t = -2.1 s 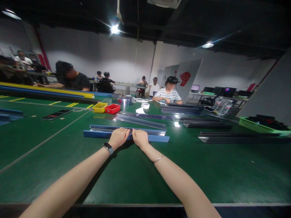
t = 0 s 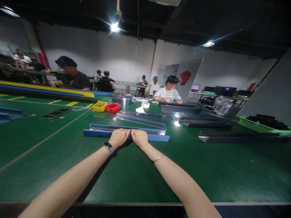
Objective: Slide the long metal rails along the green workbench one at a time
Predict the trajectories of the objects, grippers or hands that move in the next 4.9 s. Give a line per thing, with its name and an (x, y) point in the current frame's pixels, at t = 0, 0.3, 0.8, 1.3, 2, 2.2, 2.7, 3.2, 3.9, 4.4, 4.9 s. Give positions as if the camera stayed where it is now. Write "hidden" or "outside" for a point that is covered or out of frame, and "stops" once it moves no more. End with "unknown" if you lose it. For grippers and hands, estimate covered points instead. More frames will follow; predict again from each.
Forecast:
long blue metal rail: (127, 133) (127, 133) (126, 133) (124, 133) (123, 134) (123, 134) (120, 133) stops

